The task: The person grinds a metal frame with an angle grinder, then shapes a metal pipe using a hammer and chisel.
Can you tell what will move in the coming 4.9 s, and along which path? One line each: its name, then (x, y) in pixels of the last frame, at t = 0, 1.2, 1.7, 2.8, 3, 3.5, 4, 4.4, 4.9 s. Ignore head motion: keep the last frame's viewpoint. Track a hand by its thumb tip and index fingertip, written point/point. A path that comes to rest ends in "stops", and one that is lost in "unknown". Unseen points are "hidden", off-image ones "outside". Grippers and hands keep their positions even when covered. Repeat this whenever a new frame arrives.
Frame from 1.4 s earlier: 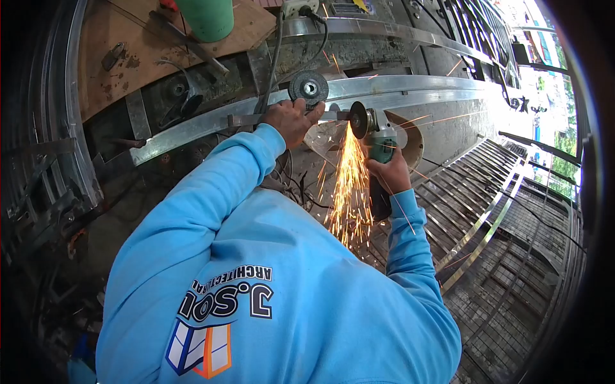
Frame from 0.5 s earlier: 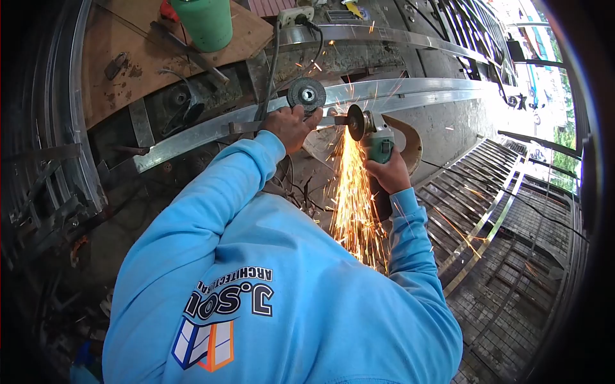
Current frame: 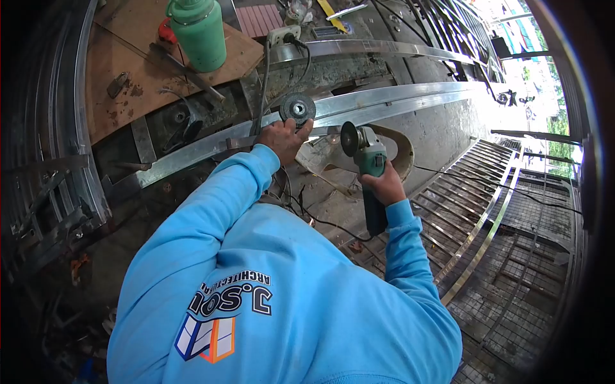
green angle grinder: (371, 168) (351, 119) (343, 118) (372, 119) (369, 119) (364, 114) (359, 108) (351, 114) (359, 109)
flat metal strip: (283, 136) hidden hidden hidden hidden hidden (224, 167) (163, 215) (152, 241)
left hand: (296, 139)/(311, 123) (318, 170)/(303, 129) (327, 172)/(319, 139) (311, 49)/(291, 43) (309, 45)/(291, 44) (295, 93)/(277, 88) (223, 188)/(214, 180) (164, 235)/(160, 225) (160, 257)/(162, 254)
right hand: (363, 177)/(377, 163) (353, 107)/(329, 114) (337, 106)/(320, 111) (365, 114)/(349, 116) (363, 114)/(344, 116) (347, 117)/(341, 121) (343, 105)/(358, 117) (356, 106)/(345, 114) (368, 98)/(370, 112)

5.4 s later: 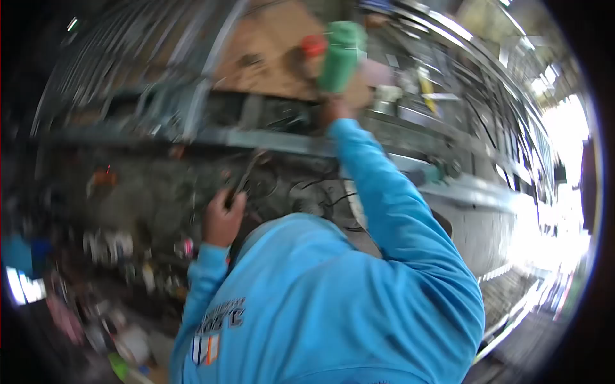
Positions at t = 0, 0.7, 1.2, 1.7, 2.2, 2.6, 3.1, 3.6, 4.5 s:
flat metal strip: (243, 179) (203, 152) (202, 167) (150, 196) (95, 242) (70, 238) (73, 234) (56, 220) (44, 210)
round steel rod: (303, 104) (273, 144) (256, 154) (192, 173) (107, 197) (68, 204) (54, 187) (39, 186) (28, 171)
left hand: (242, 196)/(238, 194) (205, 166)/(192, 167) (202, 182)/(187, 178) (151, 212)/(176, 213) (96, 244)/(106, 243) (69, 242)/(77, 241) (72, 235)/(77, 239) (58, 222)/(57, 219) (45, 207)/(46, 209)
right hand: (324, 104)/(326, 102) (321, 183)/(323, 178) (309, 188)/(311, 180) (229, 192)/(245, 207) (122, 201)/(140, 204) (77, 201)/(84, 208) (60, 185)/(63, 188) (43, 185)/(46, 186) (31, 170)/(32, 169)

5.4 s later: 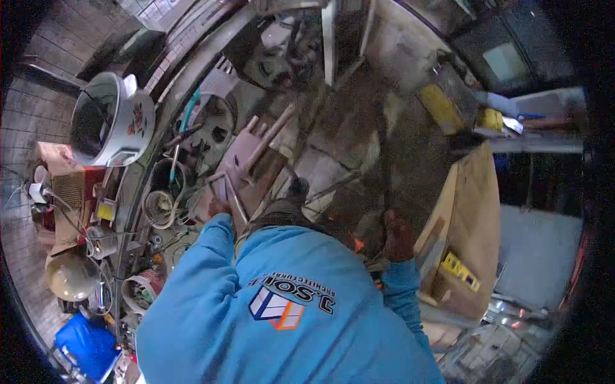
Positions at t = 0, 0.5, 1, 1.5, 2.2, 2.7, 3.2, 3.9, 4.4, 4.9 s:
flat metal strip: (195, 225) (212, 197) stops
round steel rod: (386, 168) (262, 75) (261, 139) (259, 190) (271, 179) (271, 179) (269, 175) (269, 171) stops
claw hammer with wooden handle: (266, 141) (266, 141) (266, 141) (266, 141) (259, 127) (256, 155) (215, 152) (227, 146) (217, 145) (219, 145)
left hand: (225, 198)/(216, 200) (306, 80)/(301, 78) (294, 127)/(294, 125) (283, 184)/(289, 179) (288, 178)/(296, 172) (285, 177)/(291, 167) (283, 171)/(290, 164) (287, 167)/(293, 169) (286, 167)/(293, 168) (286, 163)/(292, 163)
right hand: (391, 220)/(389, 208) (328, 92)/(318, 93) (310, 73)/(314, 76) (299, 108)/(293, 101) (280, 112)/(267, 111) (278, 139)/(270, 135) (262, 144)/(254, 141) (264, 133)/(260, 128) (252, 133)/(247, 130) (257, 136)/(250, 130)

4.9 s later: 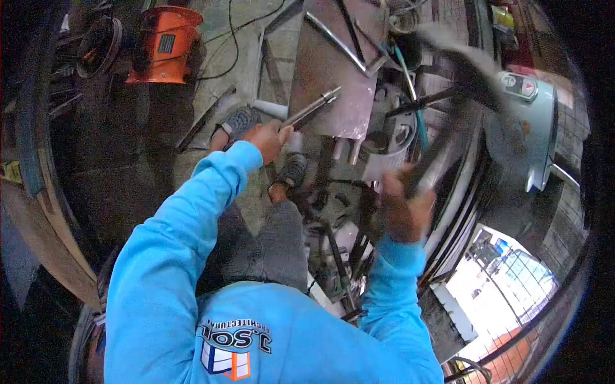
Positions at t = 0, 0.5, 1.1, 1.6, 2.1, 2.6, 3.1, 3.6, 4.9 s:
round steel rod: (308, 109) (309, 109) (296, 99) (294, 102) (294, 102) (294, 100) (297, 103) (295, 103) (290, 101)
claw hammer with wooden handle: (442, 139) (367, 141) (389, 134) (432, 201) (358, 131) (366, 124) (402, 126) (345, 131) (343, 141)
left hand: (289, 129)/(277, 131) (291, 120)/(276, 136) (275, 117)/(262, 127) (275, 123)/(259, 126) (278, 123)/(263, 124) (274, 118)/(260, 120) (277, 122)/(264, 123) (274, 120)/(259, 124) (265, 124)/(257, 118)
right hand: (387, 175)/(392, 173) (346, 178)/(356, 173) (347, 166)/(353, 161) (349, 163)/(359, 155) (346, 159)/(352, 155) (347, 153)/(359, 152) (353, 160)/(364, 160) (336, 160)/(346, 157) (318, 164)/(329, 162)

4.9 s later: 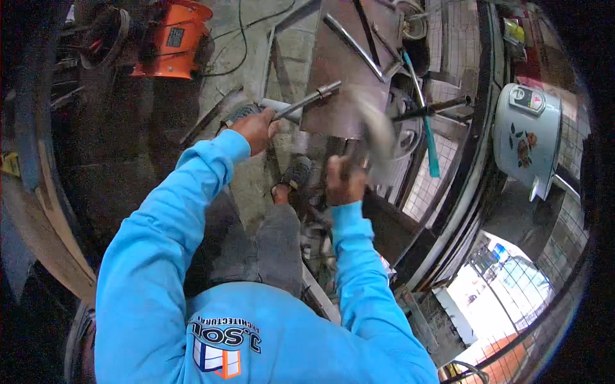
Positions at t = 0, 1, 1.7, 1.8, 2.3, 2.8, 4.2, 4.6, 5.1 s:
round steel rod: (304, 102) (306, 79) (374, 302) (365, 368) outside (328, 245) (308, 78) (318, 125) outside
claw hammer with wooden handle: (357, 144) (371, 110) (374, 162) (374, 162) (374, 162) (374, 162) (379, 132) (363, 115) (363, 115)
left hand: (278, 124)/(269, 117) (282, 94)/(270, 106) (300, 306)/(305, 272) (324, 335)/(331, 299) (337, 343)/(356, 331) (281, 257)/(261, 238) (279, 103)/(263, 112) (280, 154)/(261, 159) (340, 339)/(345, 302)
right hand: (331, 166)/(341, 165) (341, 136)/(354, 134) outside/(404, 356) outside outside (395, 265)/(406, 221) (354, 153)/(367, 155) (374, 147)/(379, 128) unknown

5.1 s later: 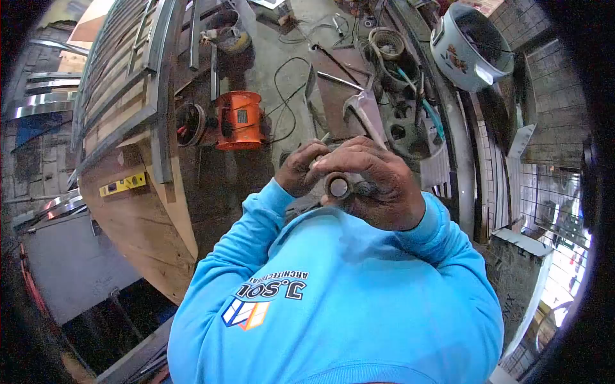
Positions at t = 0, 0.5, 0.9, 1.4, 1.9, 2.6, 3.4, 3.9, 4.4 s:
round steel rod: (334, 182) (353, 184) (346, 151) (326, 115) (325, 111) (324, 109) (322, 108) (322, 109) (323, 113)
claw hammer with wooden handle: (367, 125) (367, 125) (367, 125) (367, 127) (359, 95) (390, 99) (367, 135) (365, 109) (360, 129)
left hand: (326, 164)/(328, 153) (343, 169)/(351, 157) (329, 164)/(324, 156) (313, 131)/(307, 138) (316, 124)/(310, 131) (314, 123)/(308, 129) (311, 120)/(305, 125) (312, 122)/(305, 125) (309, 129)/(304, 138)
right hand: (328, 202)/(325, 165) (345, 214)/(366, 181) (354, 171)/(362, 137) (368, 139)/(381, 124) (357, 107)/(362, 113) (355, 108)/(359, 107) (359, 139)/(368, 142) (352, 123)/(356, 119) (351, 122)/(362, 121)

